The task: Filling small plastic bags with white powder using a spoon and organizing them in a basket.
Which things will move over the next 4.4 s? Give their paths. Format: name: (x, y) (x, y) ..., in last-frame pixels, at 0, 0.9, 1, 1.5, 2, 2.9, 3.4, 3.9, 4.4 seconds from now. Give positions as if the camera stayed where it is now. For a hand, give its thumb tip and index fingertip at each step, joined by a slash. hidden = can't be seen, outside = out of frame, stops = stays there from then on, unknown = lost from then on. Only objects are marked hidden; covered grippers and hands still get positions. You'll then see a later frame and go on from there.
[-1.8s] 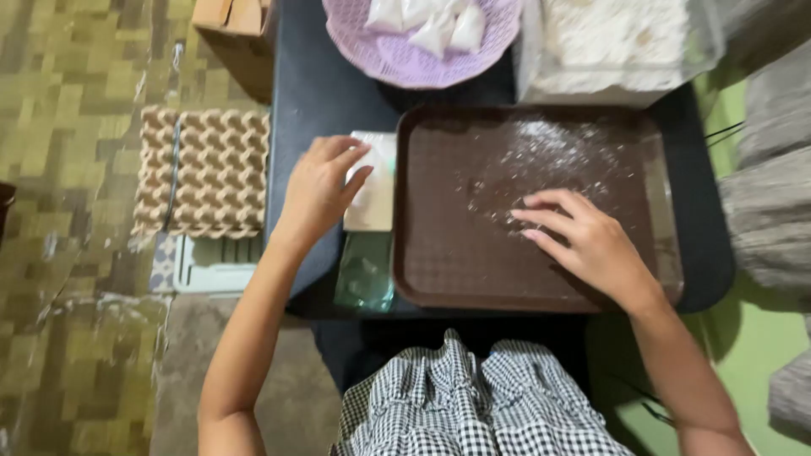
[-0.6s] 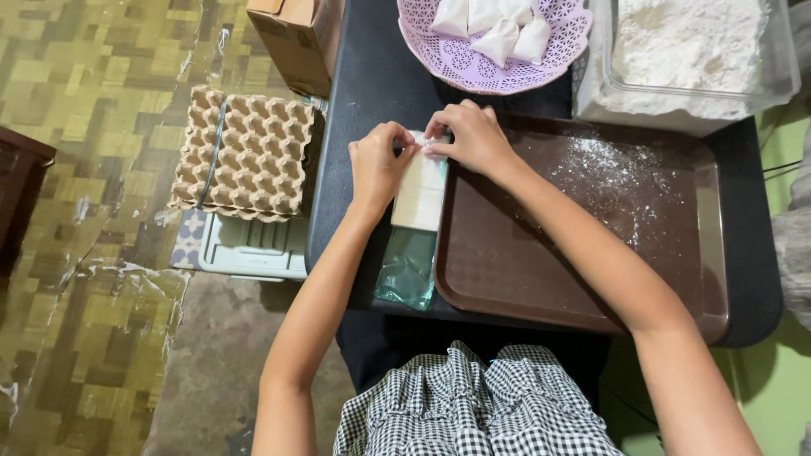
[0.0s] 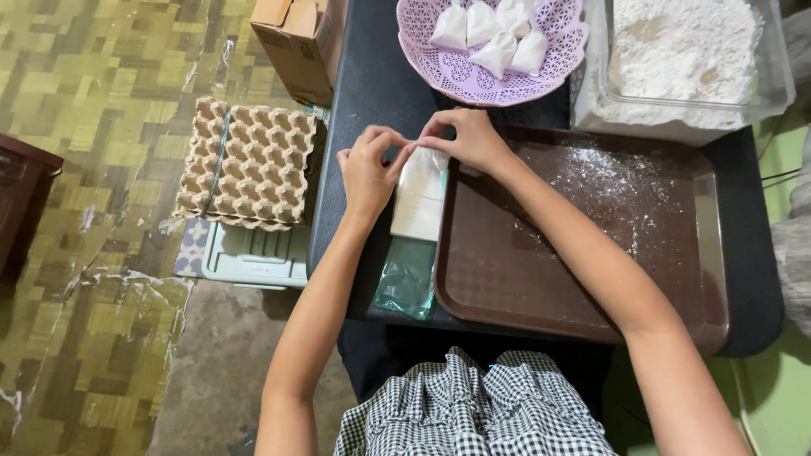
long clear plastic bag: (422, 165) (414, 286) (413, 290) (418, 335) (388, 387) (476, 184) (514, 194) (519, 201) (543, 201)
left hand: (415, 147)/(408, 147) (426, 321)/(420, 324) (422, 328)/(416, 329) (414, 391)/(410, 383) (325, 372)/(336, 364) (423, 177)/(393, 124) (400, 234)/(413, 223) (412, 195)/(415, 200) (391, 251)/(419, 224)
right hand: (417, 146)/(421, 138) (417, 249)/(409, 221) (415, 250)/(408, 223) (413, 245)/(409, 223) (413, 248)/(412, 227) (469, 181)/(460, 182) (511, 181)/(500, 188) (517, 181)/(504, 193) (546, 174)/(534, 185)

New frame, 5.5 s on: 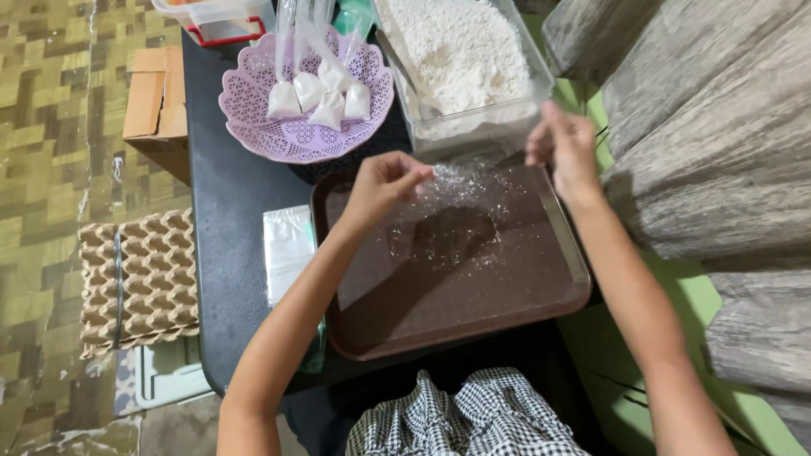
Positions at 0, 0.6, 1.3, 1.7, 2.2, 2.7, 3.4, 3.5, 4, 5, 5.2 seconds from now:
long clear plastic bag: (482, 171) (501, 271) (490, 275) (425, 270) (443, 252) (464, 245) (465, 212) (460, 202) (460, 203) (490, 197) (484, 199)
left hand: (434, 174)/(428, 174) (409, 200)/(402, 204) (431, 209)/(428, 204) (427, 197)/(412, 193) (430, 189)/(418, 192) (427, 159)/(428, 161) (446, 125)/(449, 126) (447, 133)/(444, 130) (454, 128)/(458, 129) (458, 129)/(448, 127) (455, 118)/(450, 138)
right hand: (551, 100)/(536, 135) (399, 175)/(376, 163) (379, 199)/(369, 205) (414, 202)/(416, 203) (424, 213)/(428, 219) (428, 173)/(429, 160) (459, 130)/(456, 137) (455, 139)/(456, 135) (464, 132)/(465, 133) (458, 151)/(465, 144) (451, 147)/(465, 154)

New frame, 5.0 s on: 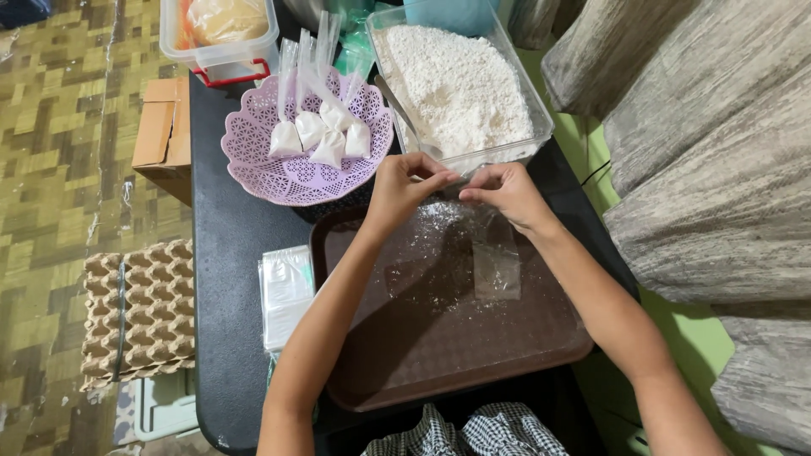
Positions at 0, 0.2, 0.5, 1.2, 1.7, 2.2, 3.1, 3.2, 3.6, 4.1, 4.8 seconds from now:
long clear plastic bag: (490, 243) (484, 247) (464, 236) (478, 225) (476, 228) (448, 219) (465, 230) (469, 233) (468, 200) (512, 204) (506, 170)
metal spoon: (400, 114) (400, 114) (400, 114) (400, 114) (400, 114) (400, 114) (400, 114) (400, 114) (400, 114) (412, 125) (431, 93)
left hand: (457, 177)/(447, 173) (454, 167)/(449, 185) (449, 170)/(446, 165) (441, 150)/(430, 139) (457, 173)/(443, 174) (451, 159)/(442, 157) (460, 177)/(462, 170) (470, 175)/(474, 166) (403, 97)/(416, 120) (405, 87)/(375, 67) (392, 51)/(412, 56)
right hand: (458, 195)/(465, 188) (450, 193)/(465, 200) (454, 182)/(448, 191) (458, 177)/(459, 192) (454, 214)/(459, 202) (450, 222)/(452, 210) (478, 181)/(460, 172) (465, 175)/(460, 163) (455, 135)/(459, 131) (482, 166)/(483, 162) (475, 123)/(474, 122)

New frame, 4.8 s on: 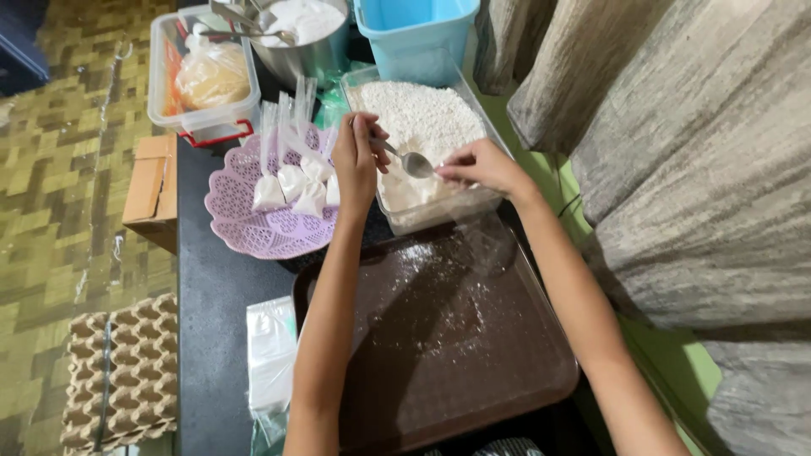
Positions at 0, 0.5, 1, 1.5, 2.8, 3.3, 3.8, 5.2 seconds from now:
metal spoon: (395, 152) (395, 152) (382, 154) (366, 146) (372, 149) (378, 145) (365, 129) (365, 138)
left hand: (356, 119)/(376, 121) (363, 132)/(382, 137) (339, 137)/(359, 136) (303, 136)/(320, 129) (314, 132)/(331, 129) (328, 124)/(346, 122) (344, 118)/(363, 121) (336, 139)/(351, 138)
right hand: (440, 175)/(441, 173) (440, 172)/(449, 163) (442, 164)/(444, 165) (439, 169)/(439, 169) (439, 167)/(439, 168) (438, 164)/(440, 166) (441, 159)/(441, 157) (440, 156)/(441, 153)

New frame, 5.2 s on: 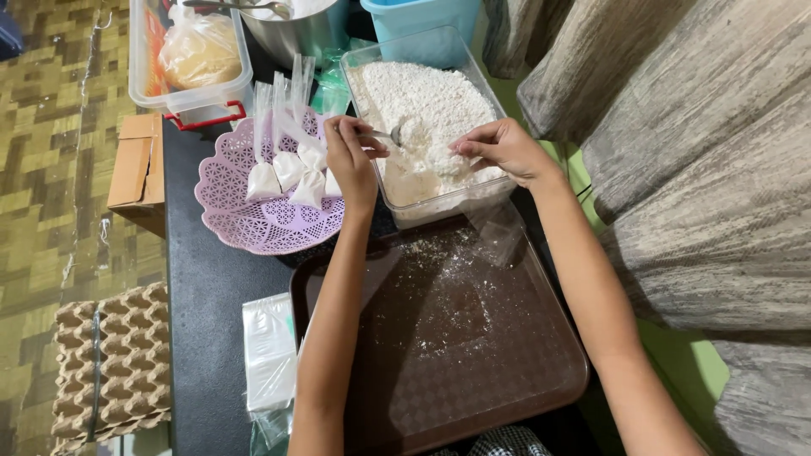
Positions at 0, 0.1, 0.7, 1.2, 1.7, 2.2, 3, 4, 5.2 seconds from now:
metal spoon: (384, 134) (382, 135) (374, 137) (375, 136) (374, 138) (371, 144) (382, 146) (381, 146) (443, 108)
left hand: (341, 126)/(357, 124) (336, 126)/(352, 124) (321, 125)/(339, 121) (310, 123)/(328, 118) (302, 123)/(320, 118) (319, 117)/(336, 117) (312, 131)/(330, 123) (314, 125)/(330, 120) (397, 35)/(412, 54)

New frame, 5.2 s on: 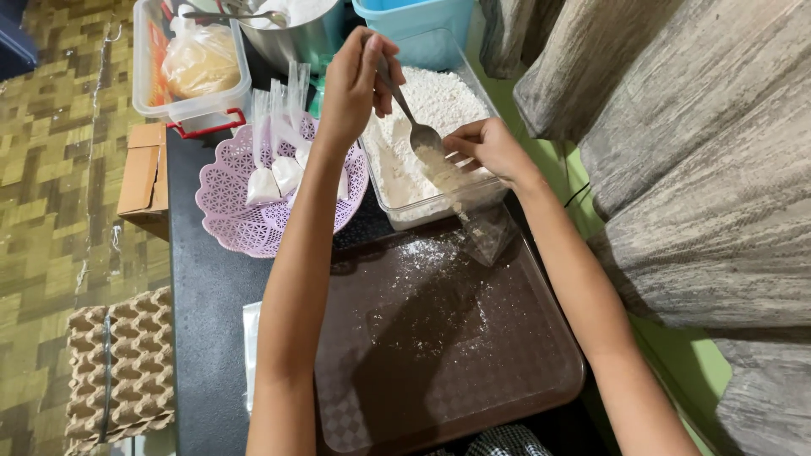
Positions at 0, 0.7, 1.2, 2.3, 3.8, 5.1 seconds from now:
long clear plastic bag: (466, 203) (466, 204) (464, 203) (465, 200) (446, 193) (425, 187)
metal spoon: (404, 106) (403, 104) (389, 123) (345, 142) stops
left hand: (378, 38)/(395, 56) (367, 34)/(382, 51) (350, 60)/(366, 71) (342, 115)/(311, 91) (408, 140)/(409, 141) (404, 128)/(403, 136)

